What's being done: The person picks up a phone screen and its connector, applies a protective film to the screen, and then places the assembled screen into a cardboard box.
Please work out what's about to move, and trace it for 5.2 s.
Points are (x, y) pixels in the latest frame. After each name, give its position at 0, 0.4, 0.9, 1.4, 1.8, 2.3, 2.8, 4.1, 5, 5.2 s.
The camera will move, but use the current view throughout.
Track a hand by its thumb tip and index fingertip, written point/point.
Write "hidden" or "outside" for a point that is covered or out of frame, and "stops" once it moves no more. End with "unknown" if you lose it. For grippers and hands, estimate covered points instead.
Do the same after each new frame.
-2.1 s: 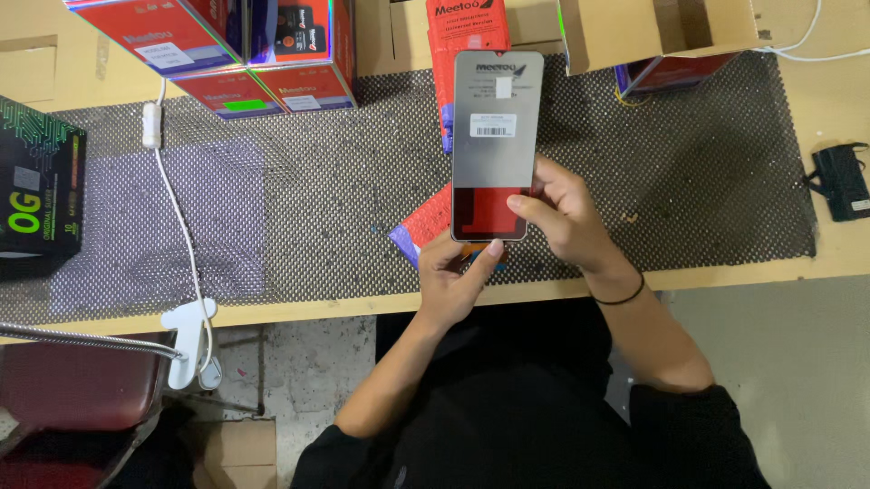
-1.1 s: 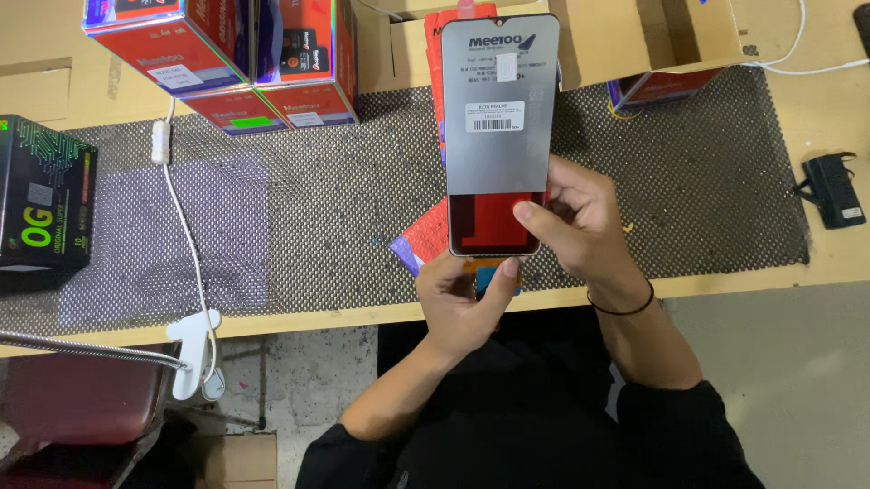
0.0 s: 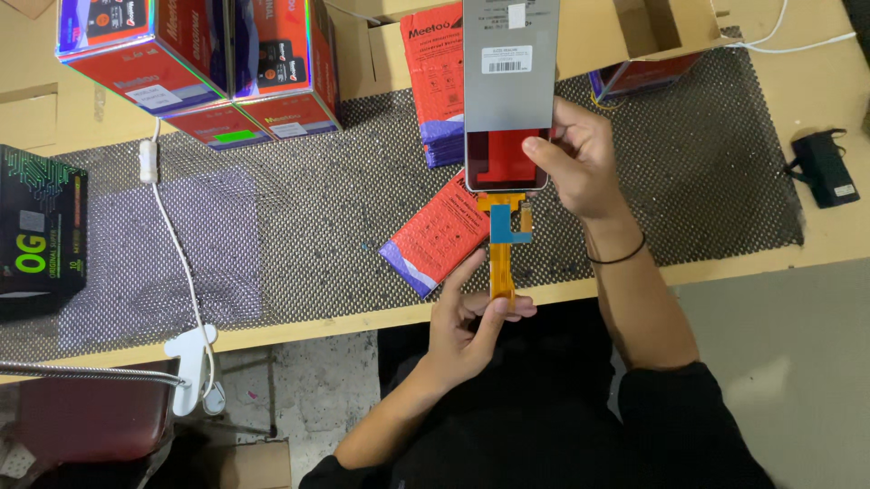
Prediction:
phone screen with flex cable: (510, 75) (494, 94) (502, 90) (513, 81) (524, 75) (526, 75) (509, 94) (469, 163) (451, 188) (472, 193)
clear printed protective film: hidden hidden hidden hidden hidden hidden hidden hidden (453, 186) (472, 192)
left hand: (504, 303)/(489, 258) (539, 350)/(531, 323) (540, 347)/(535, 319) (541, 341)/(540, 318) (546, 343)/(541, 320) (526, 296)/(504, 284) (523, 293)/(490, 275) (498, 206)/(495, 188) (413, 251)/(403, 244) (451, 253)/(446, 245)
right hand: (521, 133)/(508, 119) (510, 142)/(500, 135) (518, 138)/(506, 130) (523, 132)/(512, 123) (533, 131)/(519, 120) (536, 128)/(528, 117) (519, 139)/(511, 130) (503, 157)/(491, 182) (523, 145)/(515, 113) (529, 141)/(526, 113)

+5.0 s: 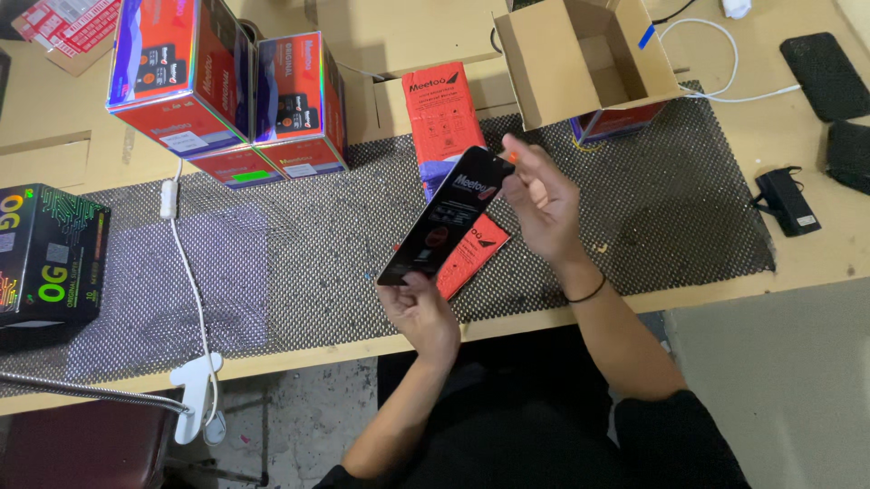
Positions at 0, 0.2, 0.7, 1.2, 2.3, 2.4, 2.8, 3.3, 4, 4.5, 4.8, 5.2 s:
phone screen with flex cable: (446, 219) (465, 224) (473, 232) (455, 217) (449, 225) (452, 226) (464, 230) (471, 227) (465, 221) (500, 234) (522, 255) (540, 270)
clear printed protective film: (447, 217) (465, 222) (470, 256) (528, 285) (502, 299) (486, 301) (433, 340) (473, 281) (465, 222) (500, 235) (521, 255) hidden
left hand: (411, 278)/(402, 272) (447, 280)/(442, 272) (495, 291)/(473, 279) (486, 281)/(458, 267) (476, 288)/(444, 265) (469, 287)/(442, 262) (451, 294)/(443, 264) (463, 292)/(462, 283) (448, 284)/(458, 257) (471, 294)/(478, 266) (465, 296)/(483, 268) (499, 304)/(537, 287)
right hand: (508, 180)/(500, 153) (514, 176)/(510, 153) (484, 284)/(486, 281) (613, 270)/(608, 269) (559, 296)/(565, 301) (504, 344)/(513, 343) (414, 440)/(404, 425) (495, 283)/(493, 286) (486, 286)/(476, 279) (519, 157)/(507, 151) (561, 212)/(545, 184) (562, 259)/(564, 242)

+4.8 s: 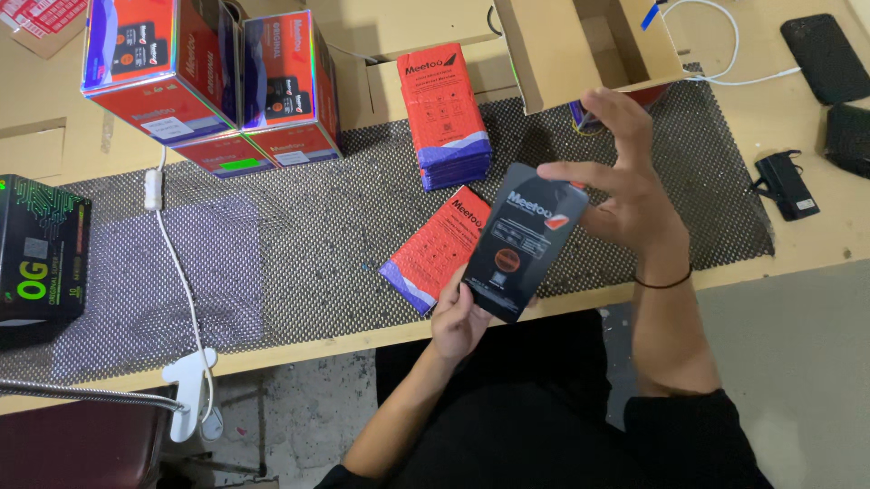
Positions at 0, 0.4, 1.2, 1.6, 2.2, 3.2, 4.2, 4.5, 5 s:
phone screen with flex cable: (523, 242) (543, 257) (469, 234) (470, 233) (469, 232) (469, 232) (472, 237) stops
black handheld barcode scanner: (786, 186) (786, 186) (786, 186) (773, 185) (636, 227) (577, 241) (606, 318) (572, 359) (557, 360)
left hand: (465, 285)/(482, 256) (500, 292)/(538, 274) (464, 268)/(464, 243) (466, 266)/(467, 243) (465, 264)/(468, 244) (463, 263)/(467, 243) (467, 267)/(471, 251) (467, 271)/(471, 257) (467, 273)/(470, 258)
right hand: (565, 198)/(549, 169) (568, 246)/(569, 229) (598, 188)/(603, 171) (762, 198)/(785, 181) (679, 217)/(643, 206) (581, 241)/(589, 224) (565, 343)/(620, 317) (530, 364)/(578, 354) (516, 371)/(564, 363)

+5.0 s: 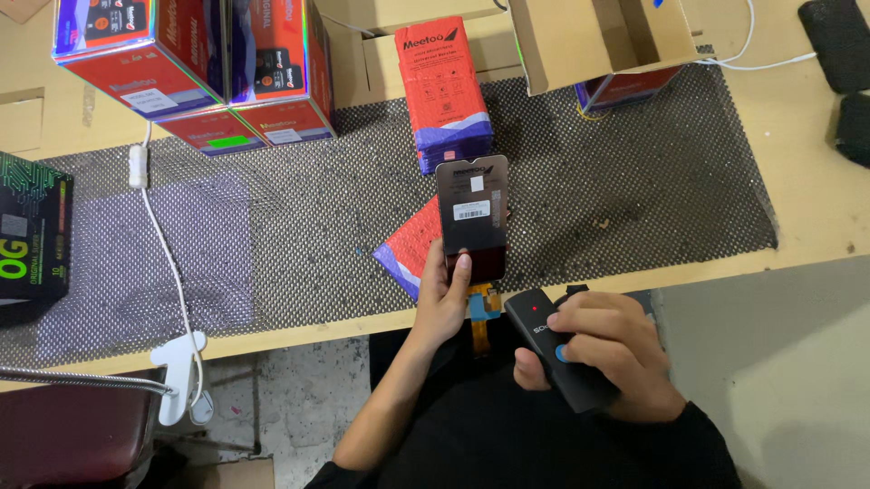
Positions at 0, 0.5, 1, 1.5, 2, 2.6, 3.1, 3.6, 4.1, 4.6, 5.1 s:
black handheld barcode scanner: (559, 350) (522, 307) (515, 291) (521, 287) (605, 221) (616, 284) (543, 304) (537, 299) (590, 244) (659, 200) (650, 202)
right hand: (515, 360)/(565, 353) (487, 304)/(523, 307) (491, 295)/(518, 292) (482, 282)/(528, 287) (644, 200)/(612, 201) (596, 291)/(644, 285) (535, 327)/(538, 305) (540, 323)/(533, 299) (576, 257)/(591, 249) (643, 203)/(659, 193) (638, 207)/(647, 197)

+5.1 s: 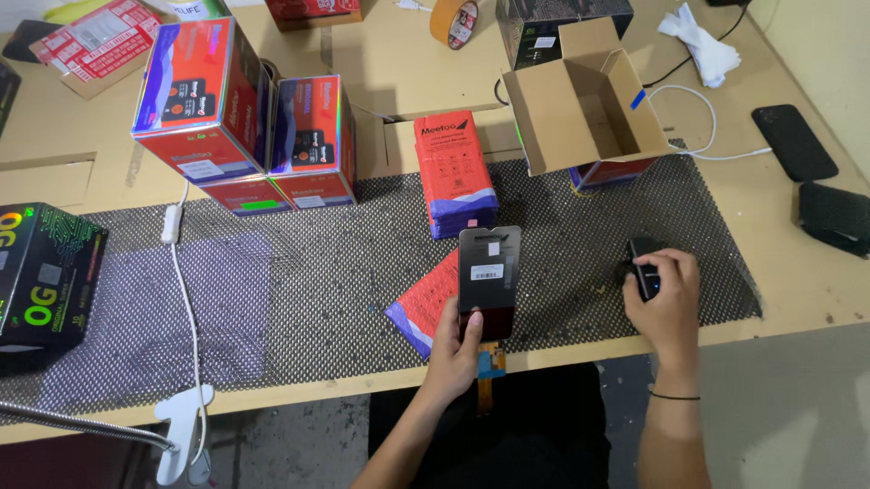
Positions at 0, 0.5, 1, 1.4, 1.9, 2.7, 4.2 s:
phone screen with flex cable: (488, 284) (530, 313) (599, 267) (608, 256) (616, 243) (536, 275) hidden
red and purple Meetoo sleeve: (430, 300) (430, 300) (462, 284) (477, 296) (479, 286) (521, 290) (602, 107)
left hand: (479, 313)/(482, 294) (502, 337)/(507, 327) (489, 317)/(447, 272) (500, 340)/(449, 259) (510, 313)/(471, 252) (535, 317)/(502, 264) (532, 324)/(518, 299)
right hand: (635, 274)/(642, 265) (554, 308)/(578, 255) (618, 263)/(642, 244) (630, 263)/(665, 255) (637, 253)/(690, 250) (531, 315)/(571, 269) (608, 79)/(620, 127)

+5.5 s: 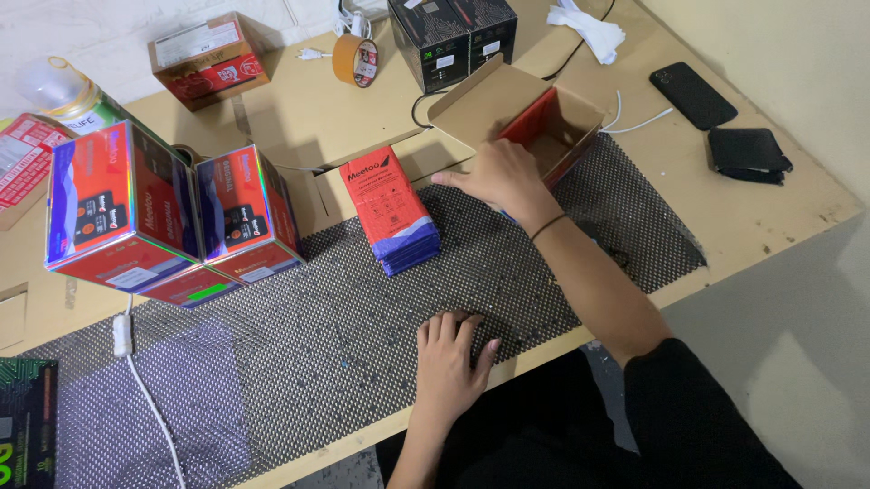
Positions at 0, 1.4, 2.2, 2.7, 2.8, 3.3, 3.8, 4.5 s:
red and purple Meetoo sleeve: (533, 122) (513, 152) hidden hidden hidden hidden hidden hidden
red and purple Meetoo sleeve: (386, 200) (386, 200) (386, 200) (386, 200) (386, 200) (412, 224) (449, 303) (461, 330)
open cardboard box: (541, 136) (515, 147) (527, 153) (532, 154) stops
left hand: (497, 341)/(480, 320) (493, 340)/(478, 323) (492, 346)/(480, 326) (492, 344)/(480, 326) (492, 343)/(480, 325) (486, 339)/(476, 325) (401, 347)/(405, 313) (502, 376)/(444, 298)
right hand: (432, 179)/(490, 150) (517, 157)/(514, 155) (522, 199)/(522, 173) (510, 202)/(514, 179) (492, 213)/(487, 173) (440, 258)/(420, 258) (475, 361)/(459, 362) (503, 317)/(513, 303)

